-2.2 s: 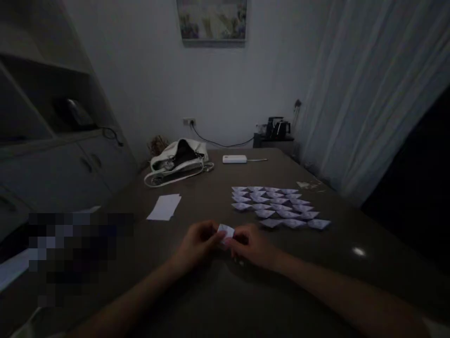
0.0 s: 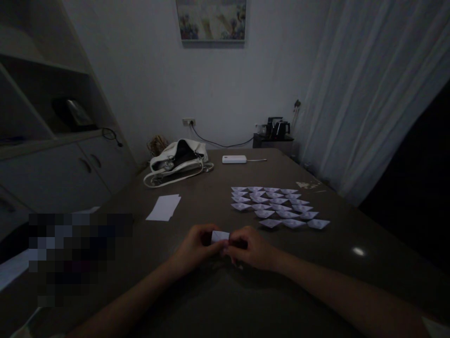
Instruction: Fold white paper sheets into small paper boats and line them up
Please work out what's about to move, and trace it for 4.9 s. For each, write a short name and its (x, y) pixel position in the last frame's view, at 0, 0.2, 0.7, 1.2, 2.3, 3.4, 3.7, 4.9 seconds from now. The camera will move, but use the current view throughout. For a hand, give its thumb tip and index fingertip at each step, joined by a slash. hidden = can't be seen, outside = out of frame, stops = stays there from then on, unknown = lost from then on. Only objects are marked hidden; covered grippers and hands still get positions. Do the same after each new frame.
small folded white paper: (221, 238) (219, 239) (219, 250) (221, 254) (227, 239) (226, 229) (227, 227) (225, 230)
left hand: (229, 243)/(224, 243) (229, 243)/(225, 243) (227, 238)/(224, 248) (228, 238)/(224, 249) (223, 230)/(217, 247) (226, 231)/(223, 247) (226, 233)/(223, 239) (222, 228)/(222, 228)
right hand: (224, 252)/(231, 261) (223, 252)/(229, 260) (226, 254)/(231, 264) (226, 249)/(233, 263) (227, 234)/(235, 251) (227, 231)/(232, 249) (228, 228)/(231, 245) (229, 230)/(220, 226)

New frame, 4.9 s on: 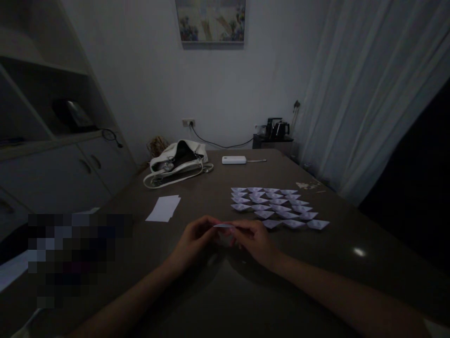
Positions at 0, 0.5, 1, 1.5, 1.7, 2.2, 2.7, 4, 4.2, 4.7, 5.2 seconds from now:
right hand: (229, 230)/(220, 226) (227, 233)/(221, 224) (228, 232)/(223, 223) (229, 232)/(223, 222) (233, 227)/(228, 218) (231, 226)/(231, 226) (230, 227)/(232, 229) (230, 230)/(228, 230) (230, 229)/(227, 231) (230, 230)/(229, 235) (229, 230)/(230, 233)

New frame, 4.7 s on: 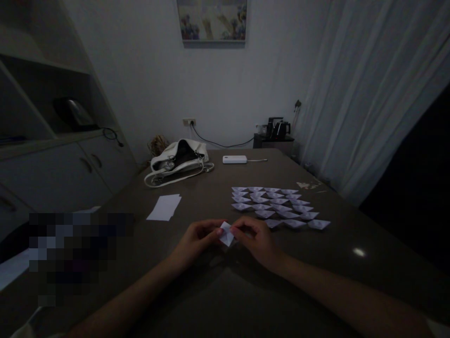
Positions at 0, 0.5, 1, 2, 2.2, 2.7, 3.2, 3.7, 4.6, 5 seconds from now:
small folded white paper: (226, 234) (225, 235) (225, 235) (225, 237) (226, 239) (223, 234) (222, 234) (223, 235) (225, 240) (225, 245)
left hand: (224, 230)/(228, 224) (226, 230)/(227, 226) (226, 231)/(227, 227) (226, 233)/(228, 230) (227, 234)/(227, 232) (225, 229)/(224, 226) (225, 229)/(223, 226) (225, 229)/(224, 227) (226, 234)/(227, 231) (228, 238)/(229, 237)
right hand: (231, 229)/(230, 234) (230, 229)/(231, 232) (230, 229)/(230, 229) (229, 232)/(230, 231) (228, 233)/(230, 232) (231, 228)/(230, 230) (229, 230)/(229, 232) (229, 230)/(231, 233) (226, 235)/(230, 242) (226, 239)/(232, 247)

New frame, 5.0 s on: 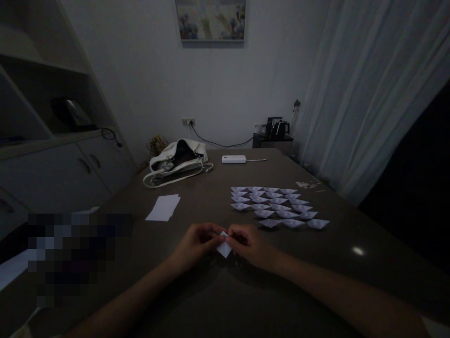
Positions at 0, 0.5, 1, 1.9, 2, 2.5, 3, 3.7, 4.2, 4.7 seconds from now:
small folded white paper: (224, 245) (225, 244) (225, 246) (227, 236) (227, 236) (227, 234) (227, 234) (225, 238) (223, 231) (224, 231)
left hand: (228, 239)/(228, 237) (230, 243)/(228, 237) (230, 242)/(228, 237) (225, 231)/(220, 240) (225, 231)/(220, 240) (223, 228)/(220, 239) (224, 230)/(219, 238) (225, 231)/(220, 242) (221, 225)/(217, 237) (221, 226)/(217, 237)
right hand: (225, 239)/(231, 248) (226, 238)/(231, 246) (225, 239)/(233, 248) (228, 231)/(235, 241) (229, 231)/(235, 240) (229, 228)/(236, 238) (229, 229)/(235, 238) (226, 232)/(232, 241) (229, 227)/(232, 240) (230, 226)/(233, 239)

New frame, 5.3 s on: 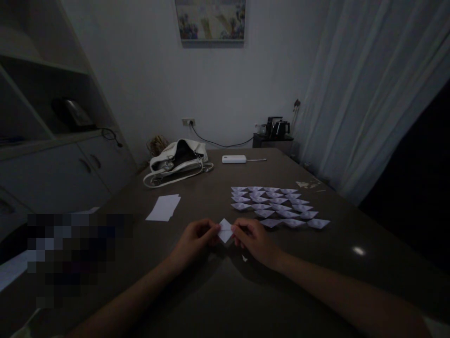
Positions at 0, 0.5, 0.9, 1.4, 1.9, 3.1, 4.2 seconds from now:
small folded white paper: (225, 231) (222, 234) (221, 236) (223, 242) (228, 239) (225, 229) (223, 229)
left hand: (223, 225)/(218, 237) (227, 233)/(223, 240) (227, 234)/(223, 240) (230, 242)/(224, 245) (231, 238)/(227, 244) (221, 227)/(216, 238) (226, 237)/(224, 227)
right hand: (230, 227)/(234, 239) (228, 230)/(233, 243) (227, 233)/(232, 246) (225, 243)/(233, 253) (229, 238)/(236, 249) (231, 225)/(235, 240) (226, 235)/(225, 228)

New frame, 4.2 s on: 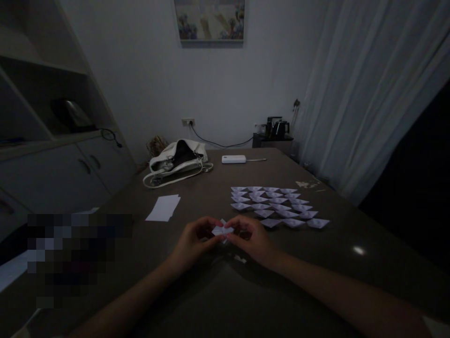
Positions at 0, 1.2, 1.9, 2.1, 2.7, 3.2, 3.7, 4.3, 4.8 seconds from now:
left hand: (226, 237)/(223, 228) (224, 237)/(227, 227) (224, 236)/(226, 231) (223, 236)/(226, 231) (224, 234)/(227, 231) (225, 235)/(227, 234) (223, 232)/(225, 241) stops

